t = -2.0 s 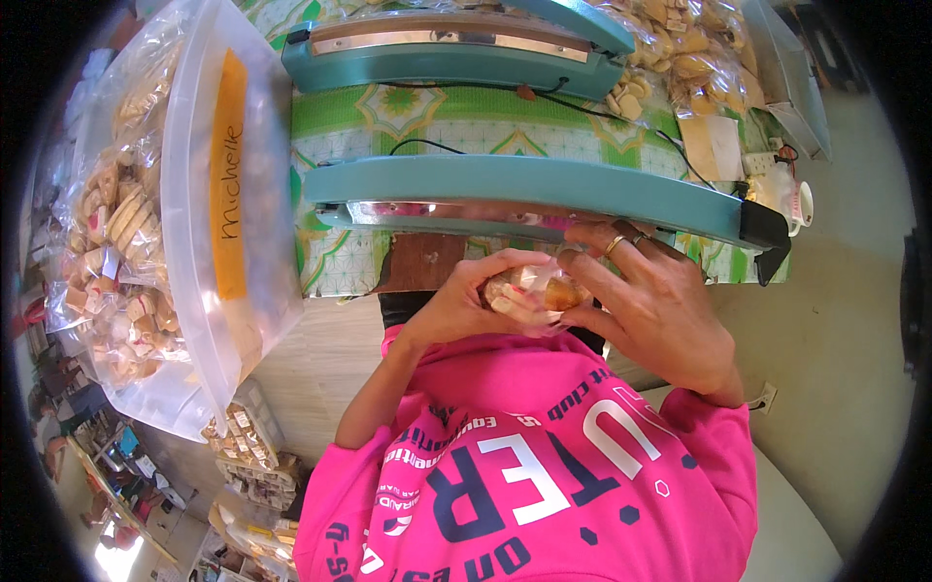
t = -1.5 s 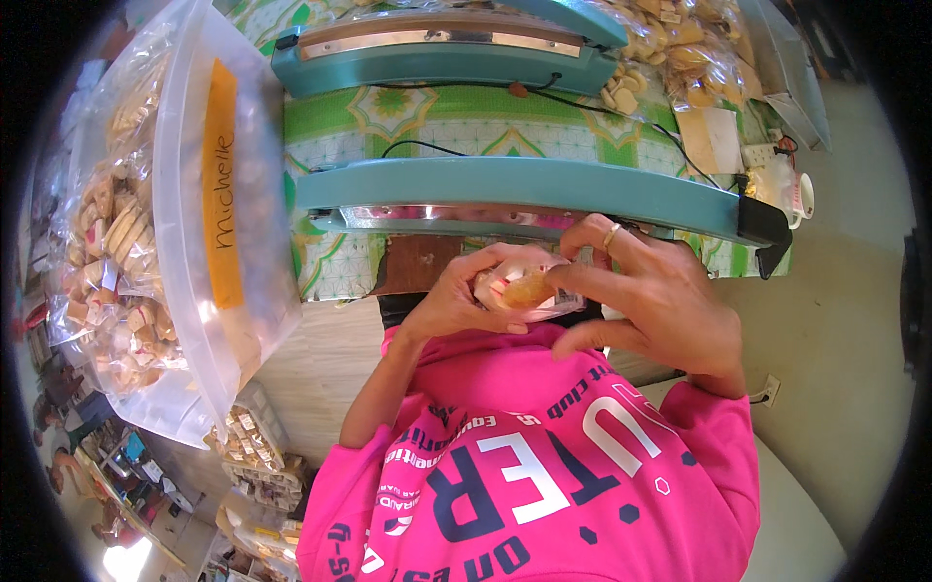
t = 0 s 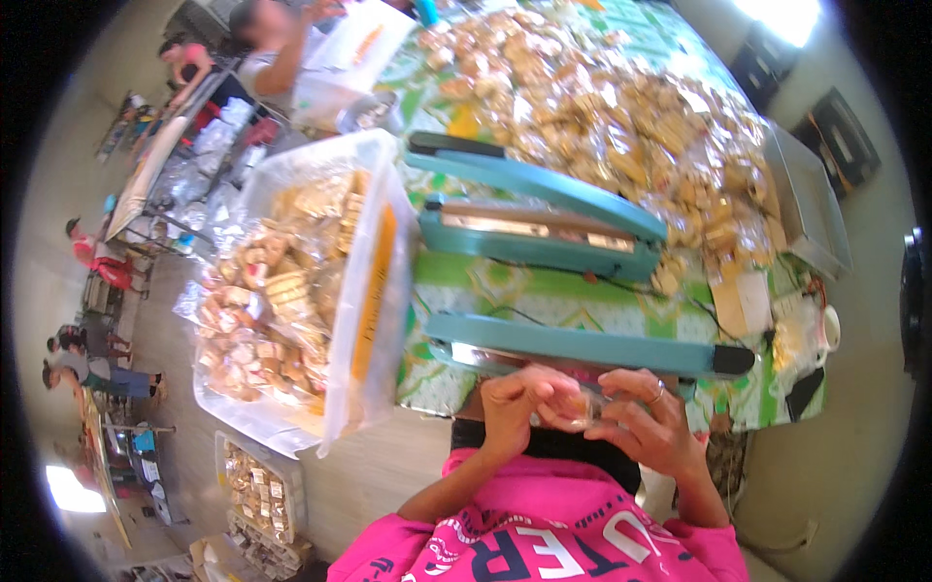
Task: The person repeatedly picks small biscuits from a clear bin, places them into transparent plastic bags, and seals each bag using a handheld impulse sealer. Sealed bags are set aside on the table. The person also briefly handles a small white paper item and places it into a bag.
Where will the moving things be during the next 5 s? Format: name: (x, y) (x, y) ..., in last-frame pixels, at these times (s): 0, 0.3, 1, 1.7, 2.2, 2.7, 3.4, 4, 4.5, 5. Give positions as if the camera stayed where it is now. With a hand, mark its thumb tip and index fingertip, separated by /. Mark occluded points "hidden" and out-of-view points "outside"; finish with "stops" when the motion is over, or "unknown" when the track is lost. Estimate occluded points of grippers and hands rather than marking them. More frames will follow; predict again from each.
teal impulse sealer: (585, 354) (585, 354) (585, 354) (585, 354) (585, 354) (581, 359) (559, 356) (555, 360) (551, 362) (578, 359)
clear bag of chunky biscuits: (569, 406) (567, 422) (563, 415) (583, 421) (586, 427) (584, 423) stops
left hand: (545, 385)/(563, 389) (551, 388)/(564, 392) (547, 438)/(564, 398) (587, 422)/(593, 415) (591, 422)/(597, 416) (591, 419)/(600, 418) (585, 414)/(599, 420) (588, 415)/(598, 422) (592, 414)/(598, 418) (596, 418)/(603, 410)
right hand: (592, 428)/(604, 415) (583, 454)/(597, 435) (583, 433)/(584, 424) (611, 371)/(615, 362) (729, 298)/(720, 296) (654, 339)/(654, 342) (649, 351)/(646, 352) (648, 354)/(645, 353) (649, 351)/(648, 353) (687, 321)/(692, 316)

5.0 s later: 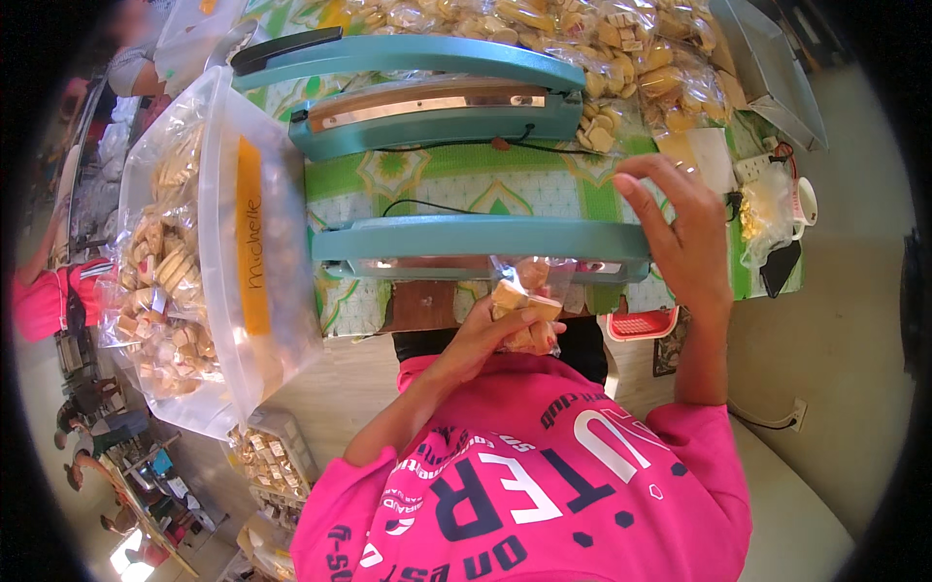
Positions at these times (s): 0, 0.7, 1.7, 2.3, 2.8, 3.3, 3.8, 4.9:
teal impulse sealer: (498, 244) (510, 239) (510, 239) (486, 246) (472, 247) (474, 245) (472, 242) (492, 236)
clear bag of chunky biscuits: (526, 308) (514, 318) (532, 305) (540, 308) (543, 308) (537, 315) (536, 311) (500, 296)
left hand: (534, 310)/(545, 295) (527, 356)/(542, 299) (533, 296)/(549, 293) (539, 299)/(556, 301) (539, 300)/(557, 301) (536, 302)/(553, 310) (536, 300)/(545, 299) (497, 376)/(449, 241)
right hand: (626, 185)/(632, 179) (554, 334)/(551, 306) (723, 109)/(690, 106) (583, 205)/(587, 206) (581, 220)/(584, 222) (581, 225)/(581, 223) (584, 211)/(590, 207) (591, 267)/(557, 220)

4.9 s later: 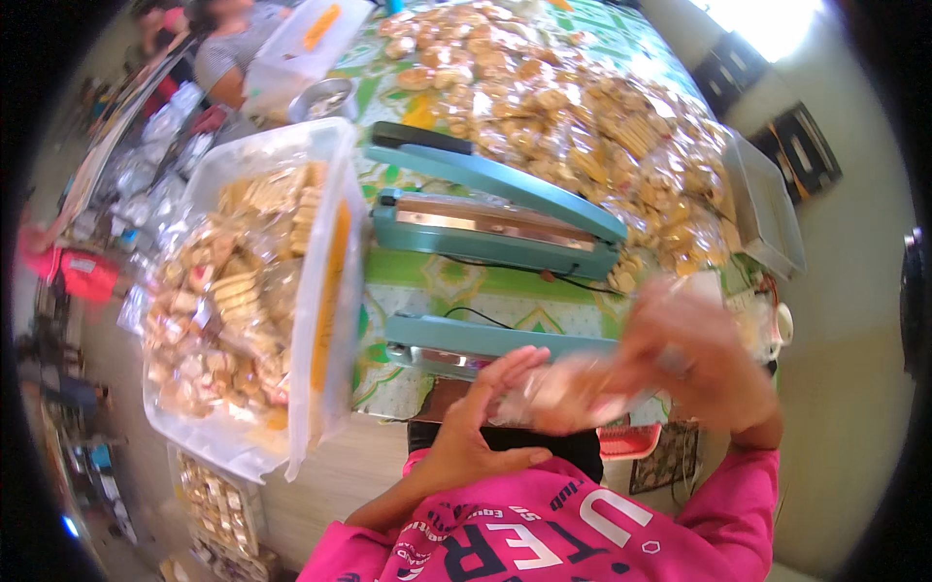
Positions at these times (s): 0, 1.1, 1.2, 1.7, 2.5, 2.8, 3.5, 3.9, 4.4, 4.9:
clear bag of stacked biscuits: (271, 194) (281, 189) (281, 184) (279, 209) (557, 426) (584, 419) (581, 410) (572, 425) (552, 435) (557, 404)
left hand: (549, 458)/(535, 349) (268, 154)/(260, 146) (275, 152)/(268, 146) (222, 170)/(212, 155) (551, 408)/(549, 397) (564, 430)/(570, 410) (546, 473)/(530, 400) (555, 466)/(568, 427) (536, 432)/(538, 430) (539, 397)/(542, 396)
right hand: (638, 376)/(626, 343) (752, 277)/(760, 281) (748, 289)/(756, 290) (681, 351)/(697, 334) (569, 432)/(589, 421) (574, 439)/(593, 425) (598, 433)/(616, 426) (605, 445)/(618, 431) (677, 331)/(692, 319) (614, 333)/(616, 315)

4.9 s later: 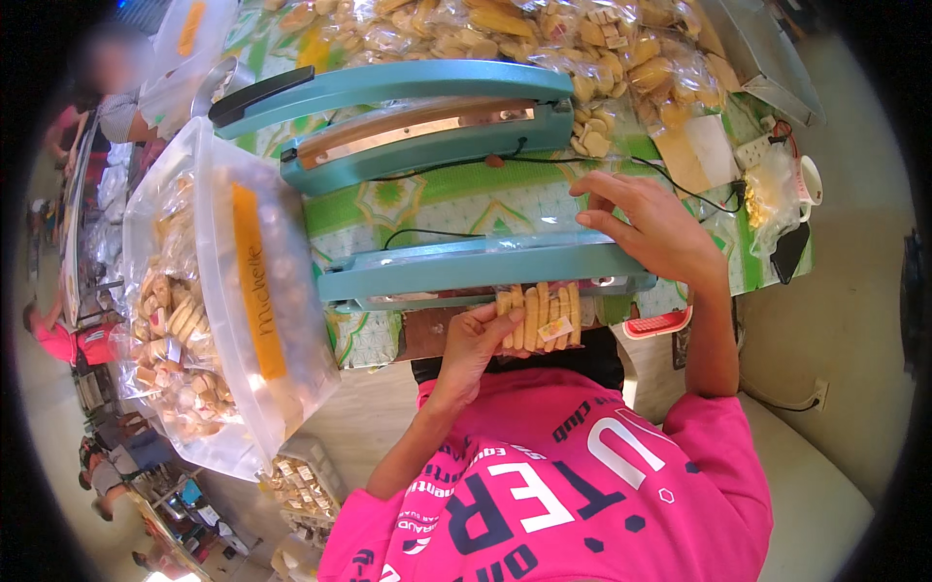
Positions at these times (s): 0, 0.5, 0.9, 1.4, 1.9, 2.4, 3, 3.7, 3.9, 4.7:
clear bag of stacked biscuits: (539, 314) (538, 320) (541, 313) (540, 318) (539, 318) (542, 313) (488, 355) hidden hidden hidden
clear bag of stacked biscuits: hidden hidden hidden hidden hidden hidden hidden (177, 241) (191, 224) (460, 446)
left hand: (517, 309)/(526, 303) (513, 316)/(523, 313) (534, 318)/(548, 315) (533, 319)/(546, 319) (536, 321)/(549, 316) (540, 320)/(548, 312) (500, 390)/(489, 330) (168, 230)/(156, 205) (183, 185)/(180, 179) (390, 451)/(364, 456)
right hand: (584, 217)/(585, 192) (578, 232)/(583, 212) (574, 232)/(580, 220) (574, 237)/(577, 225) (580, 220)/(587, 210) (631, 181)/(635, 164) (520, 327)/(517, 314) (719, 84)/(719, 83) (716, 151)/(726, 145) (511, 484)/(484, 490)

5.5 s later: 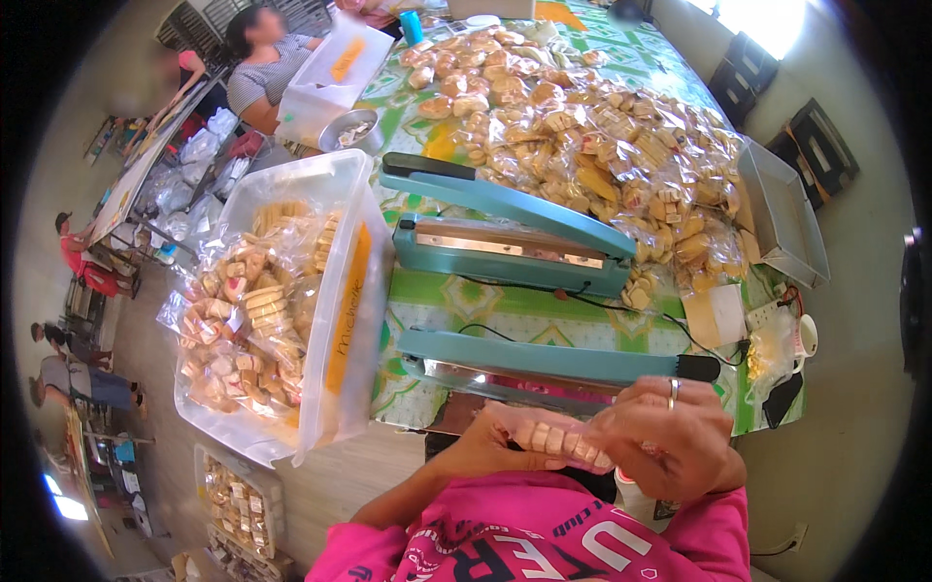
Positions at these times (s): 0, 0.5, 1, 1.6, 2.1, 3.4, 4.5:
clear bag of stacked biscuits: (561, 441) (562, 427) (559, 421) (557, 428) (557, 431) (514, 429) hidden
clear bag of stacked biscuits: (325, 240) (325, 240) (325, 240) (325, 240) (325, 240) (325, 240) (300, 283)
left hand: (562, 468)/(548, 453) (563, 425)/(561, 427) (563, 412)/(562, 418) (561, 419)/(560, 418) (560, 420)/(559, 421) (521, 460)/(522, 408) (242, 227)/(225, 224)
right hand: (599, 429)/(603, 424) (625, 335)/(631, 318) (615, 348)/(619, 336) (608, 357)/(615, 347) (608, 359)/(616, 351) (569, 422)/(562, 407) (665, 285)/(669, 259)

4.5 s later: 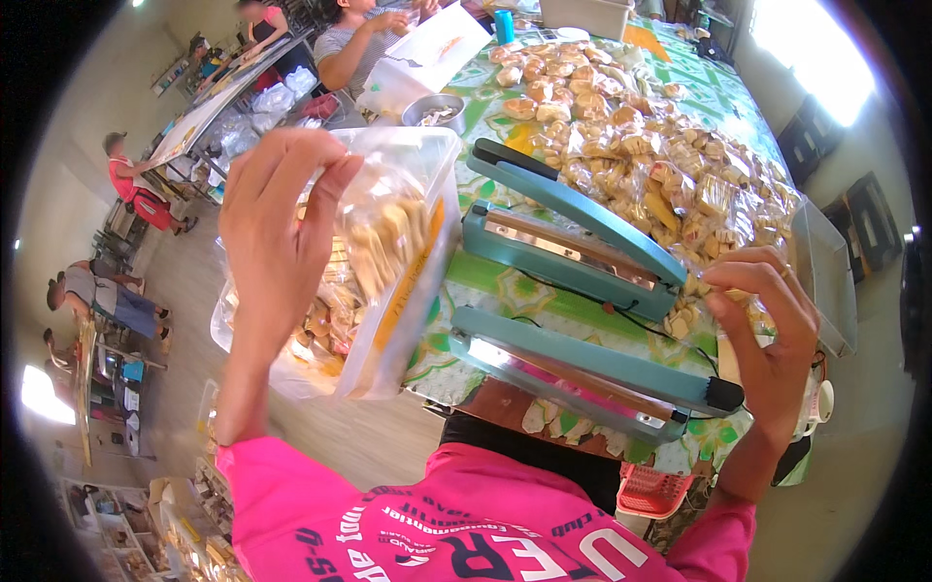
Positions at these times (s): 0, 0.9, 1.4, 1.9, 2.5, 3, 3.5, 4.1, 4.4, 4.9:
teal impulse sealer: (585, 372) (585, 372) (585, 372) (579, 373) (577, 376) (567, 371) (564, 368) (570, 373) (588, 369) (569, 357)
clear bag of stacked biscuits: (384, 233) (586, 403) (582, 448) (586, 432) (586, 429) (584, 432) (588, 431) (590, 429) (592, 430) (556, 423)
left hand: (349, 164)/(334, 158) (592, 440)/(599, 392) (578, 458)/(584, 446) (592, 427)/(586, 432) (590, 426)/(585, 427) (587, 426)/(579, 433) (591, 427)/(580, 436) (596, 422)/(593, 429) (600, 426)/(589, 436) (563, 455)/(571, 431)
right hand: (713, 302)/(721, 280) (629, 406)/(644, 379) (677, 349)/(687, 334) (657, 363)/(661, 354) (653, 370)/(653, 361) (646, 379)/(648, 370) (644, 381)/(645, 365) (654, 372)/(657, 350) (677, 355)/(678, 340) (588, 420)/(600, 402)

